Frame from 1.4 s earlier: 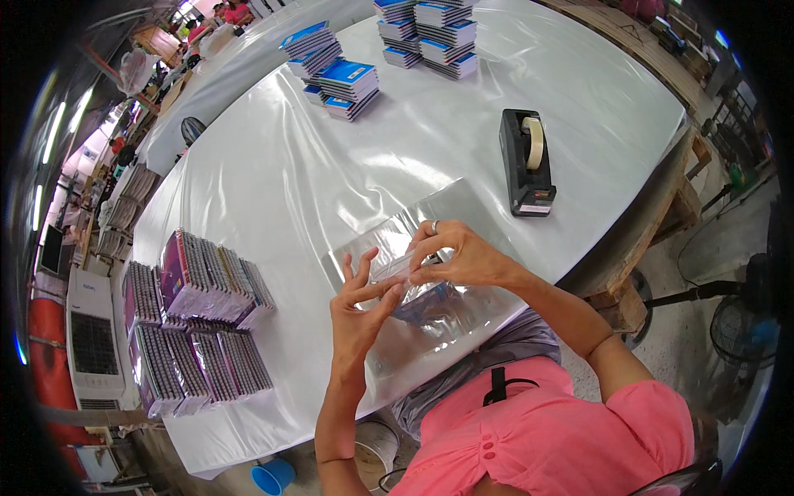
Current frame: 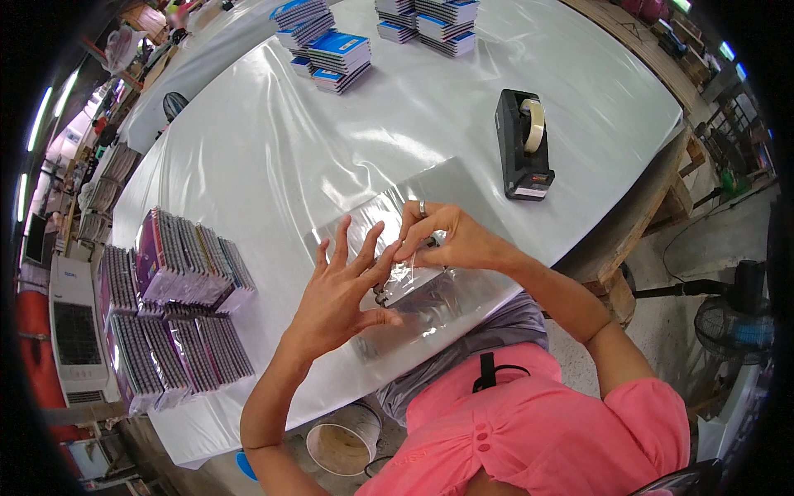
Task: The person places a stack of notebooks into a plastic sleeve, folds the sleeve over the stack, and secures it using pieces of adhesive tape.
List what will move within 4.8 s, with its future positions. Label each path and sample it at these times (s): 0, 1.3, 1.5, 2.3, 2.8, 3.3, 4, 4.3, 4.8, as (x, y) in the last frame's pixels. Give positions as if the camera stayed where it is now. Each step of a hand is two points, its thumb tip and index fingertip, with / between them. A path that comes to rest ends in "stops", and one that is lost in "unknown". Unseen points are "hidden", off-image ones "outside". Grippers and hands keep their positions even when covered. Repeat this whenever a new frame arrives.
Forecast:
plastic-wrapped purple notebook stack: (409, 273) (416, 266) (417, 265) (423, 263) (443, 253) (258, 299) (234, 283) stops
piece of clear tape: hidden (543, 205) (509, 220) (421, 282) hidden hidden hidden hidden hidden
left hand: (395, 313)/(400, 250) (391, 302)/(414, 259) unknown
right hand: (416, 269)/(400, 256) (544, 202)/(547, 202) (507, 223)/(509, 227) (425, 287)/(428, 295) (449, 303)/(446, 292) (435, 321)/(429, 311) (375, 305)/(361, 299) (171, 177)/(181, 172) (140, 194)/(157, 184)

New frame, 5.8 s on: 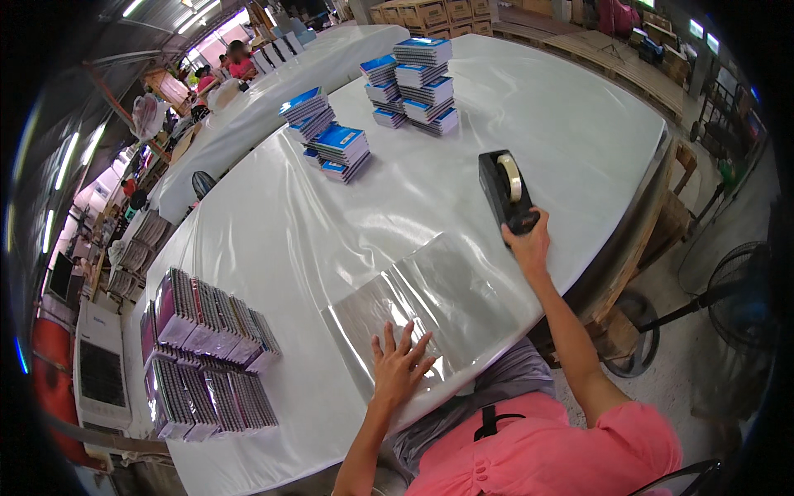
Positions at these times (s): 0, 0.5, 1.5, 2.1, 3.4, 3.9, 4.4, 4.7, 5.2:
black tape dispenser: (507, 193) (508, 171) stops
stack of blue spiral notebooks: (341, 144) (341, 144) (348, 149) (405, 178) (398, 312) (416, 338) (411, 324) (407, 314) (412, 313)
stack of blue spiral notebooks: (342, 169) (342, 169) (346, 176) (392, 208) (401, 198) stops
left hand: (435, 361)/(428, 335) (399, 322)/(380, 290) (346, 176)/(354, 182) (387, 215)/(382, 213) (418, 333)/(385, 296) (443, 366)/(365, 313) (411, 328)/(381, 302) (400, 310)/(391, 302) (395, 325)/(387, 313)
right hand: (502, 227)/(532, 208) (514, 165)/(529, 145) (393, 165)/(385, 149) (445, 187)/(441, 175) (435, 335)/(428, 276) (430, 365)/(419, 304) (411, 327)/(412, 286) (398, 303)/(409, 297) (422, 307)/(430, 301)

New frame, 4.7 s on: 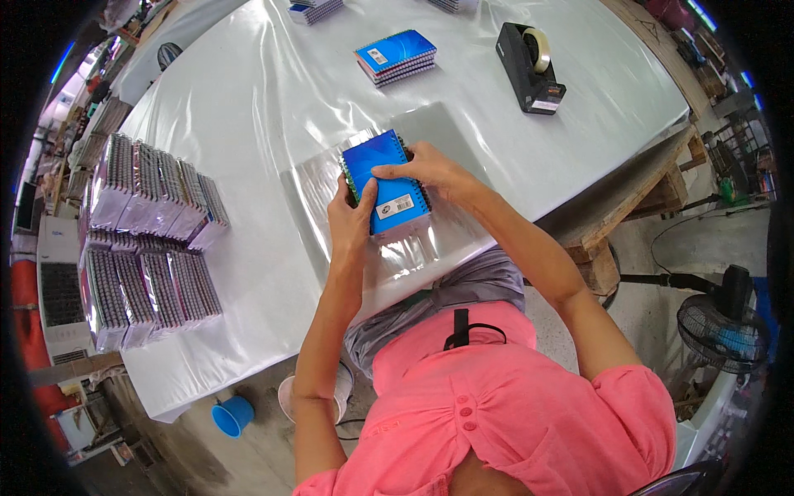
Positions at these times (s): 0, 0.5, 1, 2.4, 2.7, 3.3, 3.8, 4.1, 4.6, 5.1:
left hand: (378, 176)/(366, 168) (368, 194)/(359, 181) (326, 225)/(295, 202) (318, 248)/(276, 216) (313, 244)/(274, 217) (390, 179)/(346, 159) (390, 186)/(350, 160) (388, 188)/(349, 163) stops
right hand: (377, 168)/(388, 166) (404, 178)/(412, 175) (466, 168)/(482, 159) (474, 179)/(487, 167) (472, 177)/(482, 171) (398, 248)/(400, 231) (462, 170)/(461, 171) (378, 123)/(371, 108) (428, 237)/(411, 216) (426, 199)/(407, 190)

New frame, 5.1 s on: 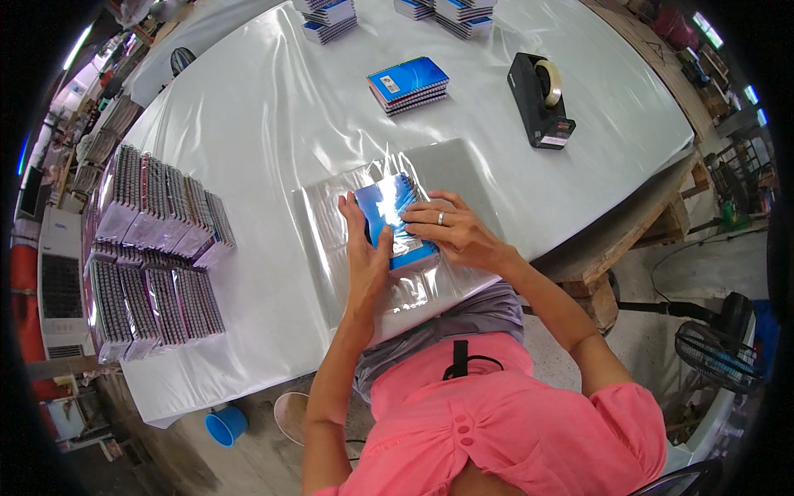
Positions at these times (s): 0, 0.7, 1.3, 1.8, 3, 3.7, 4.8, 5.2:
left hand: (387, 226)/(349, 195) (389, 222)/(362, 191) (349, 290)/(329, 265) (344, 301)/(335, 270) (374, 230)/(410, 207) (388, 220)/(413, 203) unknown
right hand: (429, 236)/(411, 228) (430, 241)/(402, 238) (424, 245)/(404, 241) (422, 246)/(406, 238) (386, 238)/(398, 239) (439, 239)/(411, 239) (552, 112)/(554, 118) (555, 138)/(552, 133)

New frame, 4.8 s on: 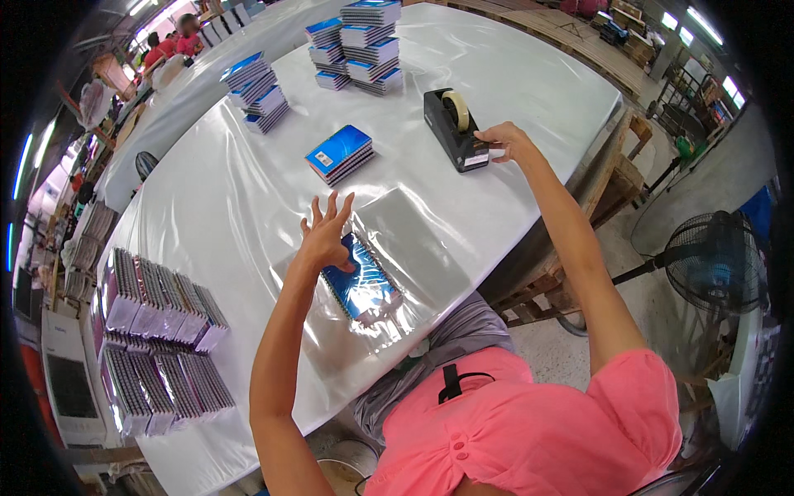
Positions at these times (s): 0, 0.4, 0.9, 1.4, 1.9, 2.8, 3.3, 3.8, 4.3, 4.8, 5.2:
piece of clear tape: (476, 136) (480, 149) (383, 235) (357, 264) hidden hidden hidden hidden hidden hidden hidden
right hand: (473, 133)/(478, 138) (481, 156)/(480, 152) (383, 237)/(392, 234) (364, 281)/(366, 258) (358, 275)/(370, 240) (384, 295)/(374, 240) (374, 323)/(357, 279) (363, 311)/(357, 284) (368, 301)/(367, 279) (365, 291)/(364, 278) (370, 294)/(364, 266)

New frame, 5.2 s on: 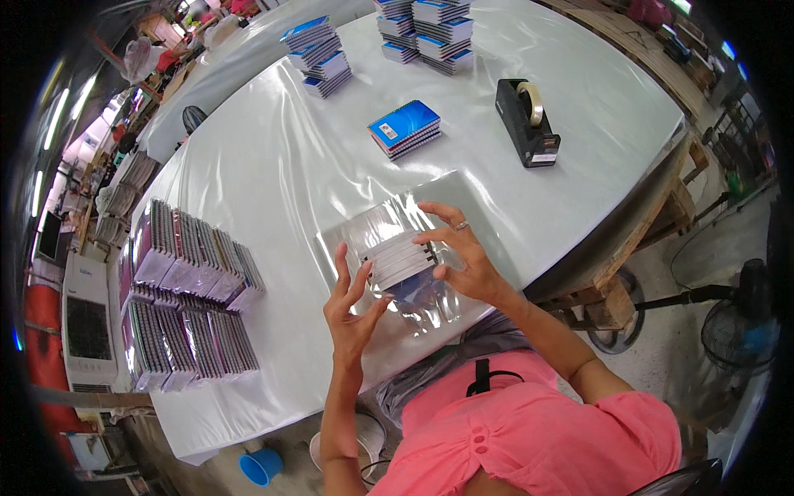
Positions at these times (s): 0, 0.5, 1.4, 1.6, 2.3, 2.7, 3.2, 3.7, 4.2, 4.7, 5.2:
piece of clear tape: hidden hidden hidden hidden hidden hidden hidden (549, 123) (539, 156) (416, 267) (416, 278)
left hand: (392, 298)/(373, 263) (393, 292)/(384, 258) (394, 287)/(387, 261) (391, 281)/(387, 257) (385, 262)/(388, 247) (383, 266)/(393, 242) (385, 306)/(396, 246) (384, 297)/(400, 250) (381, 300)/(395, 249) (384, 296)/(401, 249) (402, 283)/(393, 218)
right hand: (424, 281)/(420, 250) (419, 308)/(415, 266) (412, 276)/(415, 263) (412, 270)/(417, 259) (405, 254)/(396, 233) (406, 259)/(391, 245) (431, 280)/(401, 262) (549, 122)/(556, 124) (538, 157)/(541, 163) (420, 262)/(425, 280) (412, 284)/(418, 292)

